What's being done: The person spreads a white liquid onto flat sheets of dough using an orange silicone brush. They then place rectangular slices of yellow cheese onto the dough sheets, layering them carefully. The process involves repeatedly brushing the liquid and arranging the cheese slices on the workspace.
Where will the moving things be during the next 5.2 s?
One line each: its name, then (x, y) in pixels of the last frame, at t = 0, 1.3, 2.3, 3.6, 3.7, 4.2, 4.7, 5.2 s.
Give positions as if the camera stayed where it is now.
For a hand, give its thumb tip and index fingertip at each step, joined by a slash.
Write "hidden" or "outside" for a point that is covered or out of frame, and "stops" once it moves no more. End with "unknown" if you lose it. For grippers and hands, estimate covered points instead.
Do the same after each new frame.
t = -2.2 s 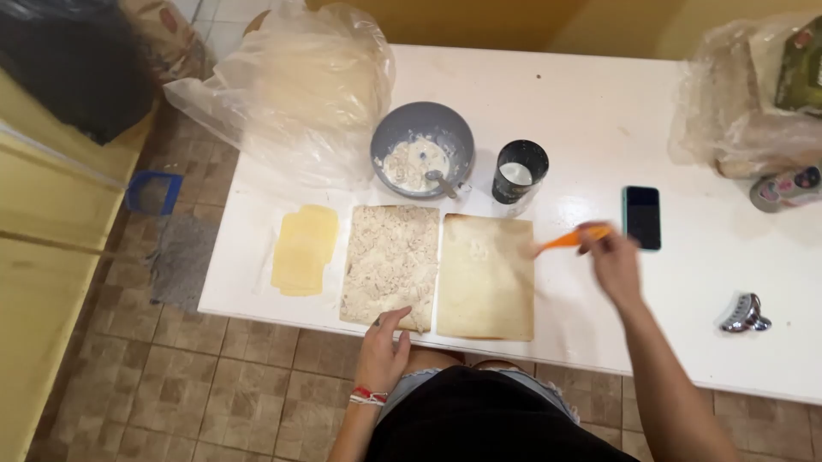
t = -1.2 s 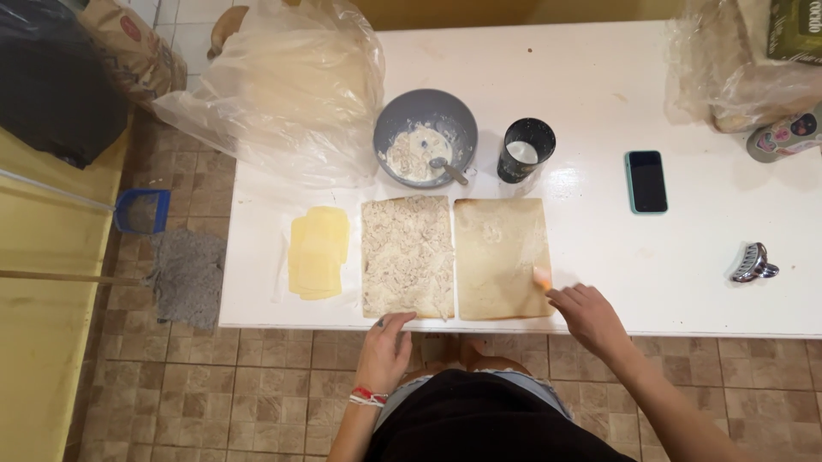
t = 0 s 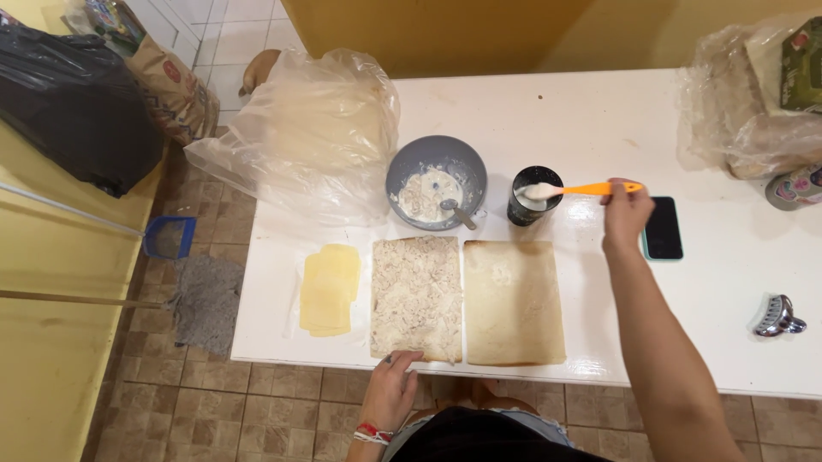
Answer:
orange silicone brush: (582, 190) (488, 329) (476, 348) (610, 215) (620, 226) (487, 354) (474, 385) (507, 379)
left hand: (411, 372)/(423, 355) (412, 381)/(425, 363) (420, 377)/(435, 364) (415, 365)/(428, 352) (418, 367)/(431, 352) (414, 394)/(430, 382) (396, 409)/(412, 395) (406, 399)/(421, 390)
right hand: (616, 187)/(612, 180) (502, 348)/(482, 340) (490, 364)/(492, 374) (648, 217)/(640, 211) (658, 227)/(651, 224) (500, 381)/(486, 376) (488, 415)/(472, 406) (528, 381)/(525, 373)

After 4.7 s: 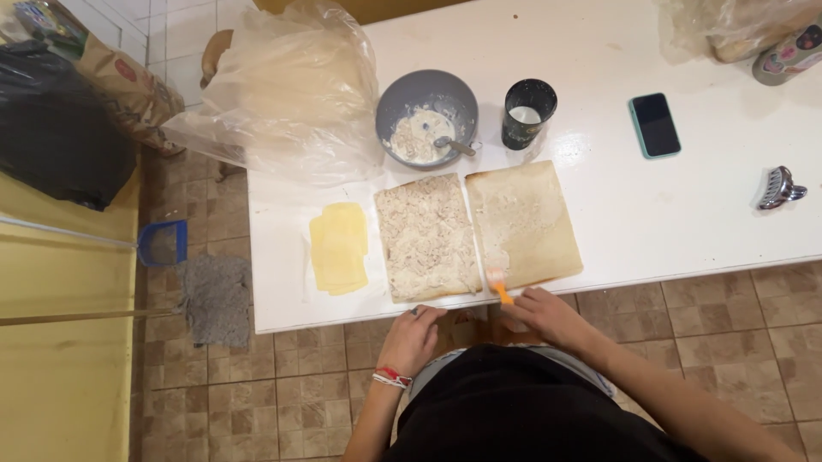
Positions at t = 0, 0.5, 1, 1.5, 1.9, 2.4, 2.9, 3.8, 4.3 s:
orange silicone brush: (502, 291) (532, 282) (585, 257) (534, 228) (488, 191) (559, 88) (570, 90) (586, 261) (584, 261)
left hand: (432, 327)/(445, 311) (439, 317)/(452, 306) (441, 311)/(453, 297) (442, 297)/(454, 285) (444, 291)/(455, 275) (440, 294)/(451, 278) (449, 302)/(462, 287) (462, 298)/(474, 285) (457, 300)/(470, 287)
right hand: (520, 316)/(504, 310) (553, 279)/(549, 273) (611, 250)/(604, 253) (557, 217)/(549, 222) (500, 206)/(494, 211) (568, 93)/(567, 93) (599, 75)/(596, 79) (605, 281)/(599, 278) (613, 284)/(592, 276)

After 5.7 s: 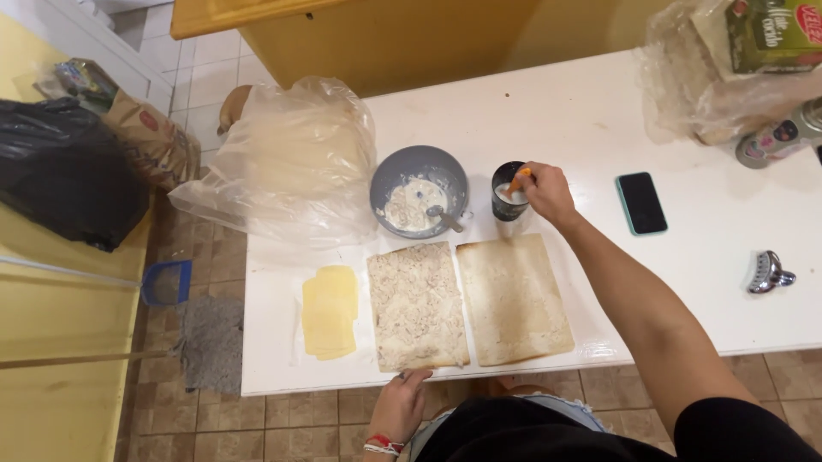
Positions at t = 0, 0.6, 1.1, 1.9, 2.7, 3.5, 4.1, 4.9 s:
orange silicone brush: (518, 180) (593, 197) (537, 333) (558, 304) (524, 364) (617, 337) (559, 310) (550, 175)
left hand: (419, 390)/(431, 373) (431, 368)/(442, 353) (433, 394)/(445, 380) (425, 406)/(437, 391) (436, 402)/(448, 387) (429, 394)/(441, 380) (430, 378)/(442, 364) (448, 358)/(459, 344)
right hand: (524, 177)/(517, 188) (630, 192)/(628, 194) (546, 360)/(539, 355) (576, 308)/(571, 305) (539, 376)/(533, 365) (643, 332)/(636, 338) (588, 335)/(570, 327) (568, 168)/(563, 172)

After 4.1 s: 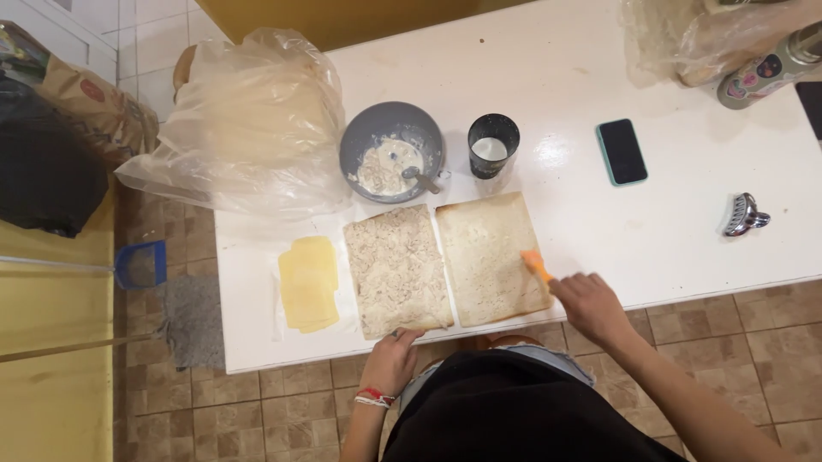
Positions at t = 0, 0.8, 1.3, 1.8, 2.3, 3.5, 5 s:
orange silicone brush: (539, 269) (526, 131) (510, 136) stops
plain dough sheet: (493, 259) (493, 259) (493, 259) (496, 257) (487, 250) (398, 270) (397, 269)
left hand: (411, 348)/(423, 333) (428, 327)/(439, 312) (461, 320)/(473, 309) (547, 301)/(556, 292) (540, 304)/(532, 279) (362, 322)/(343, 318) (382, 334)/(375, 338)
right hand: (567, 294)/(549, 287) (544, 123)/(539, 128) (561, 138)/(564, 134) (510, 190)/(520, 186) (497, 191)/(497, 193) (431, 234)/(443, 217) (373, 228)/(367, 206)

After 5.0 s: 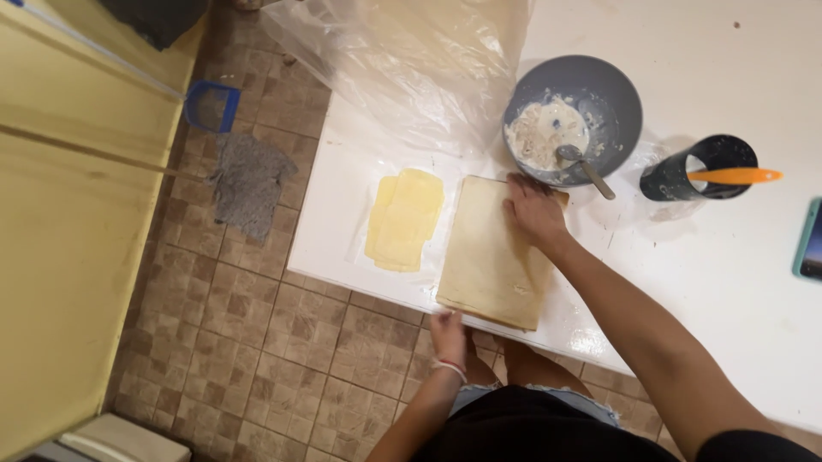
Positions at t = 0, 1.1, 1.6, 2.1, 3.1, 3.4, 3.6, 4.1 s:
plain dough sheet: (502, 253) (521, 272) (548, 265) stops
dough sheet spread with filling: (500, 254) (520, 275) (546, 267) hidden hidden hidden hidden hidden
left hand: (460, 311)/(449, 309) (483, 275)/(465, 260) (497, 248)/(482, 219) (518, 259)/(516, 216) (494, 279)/(501, 279) (553, 257)/(545, 261) (547, 255)/(542, 257) (543, 270)/(540, 267)
right hand: (506, 204)/(509, 175) (563, 265)/(577, 236) (597, 278)/(616, 277) (604, 269)/(609, 241) (679, 307)/(678, 304) (669, 346)/(667, 343) (715, 365)/(715, 362) (692, 258)/(694, 255)

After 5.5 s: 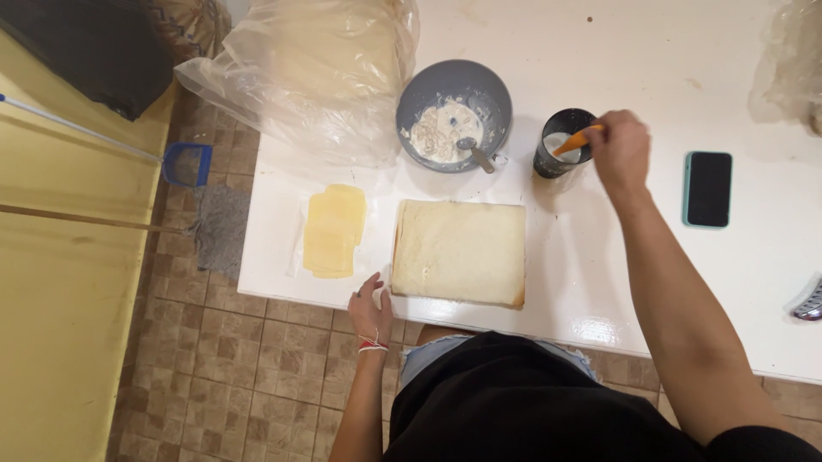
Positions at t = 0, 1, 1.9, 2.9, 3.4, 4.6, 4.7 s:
orange silicone brush: (578, 139) (540, 167) (566, 226) (509, 244) (515, 286) (520, 172) (524, 173)
black cup: (564, 142) (528, 170) (517, 176) stops
left hand: (383, 294)/(378, 275) (395, 289)/(400, 276) (353, 293)/(363, 281) (341, 309)/(348, 299) (348, 312)/(356, 302) (329, 315)/(338, 305) (326, 318)/(335, 308)
right hand: (586, 129)/(594, 125) (544, 163)/(542, 165) (592, 223)/(588, 226) (502, 260)/(501, 257) (513, 292)/(521, 301) (510, 171)/(505, 188) (518, 168)/(511, 183)

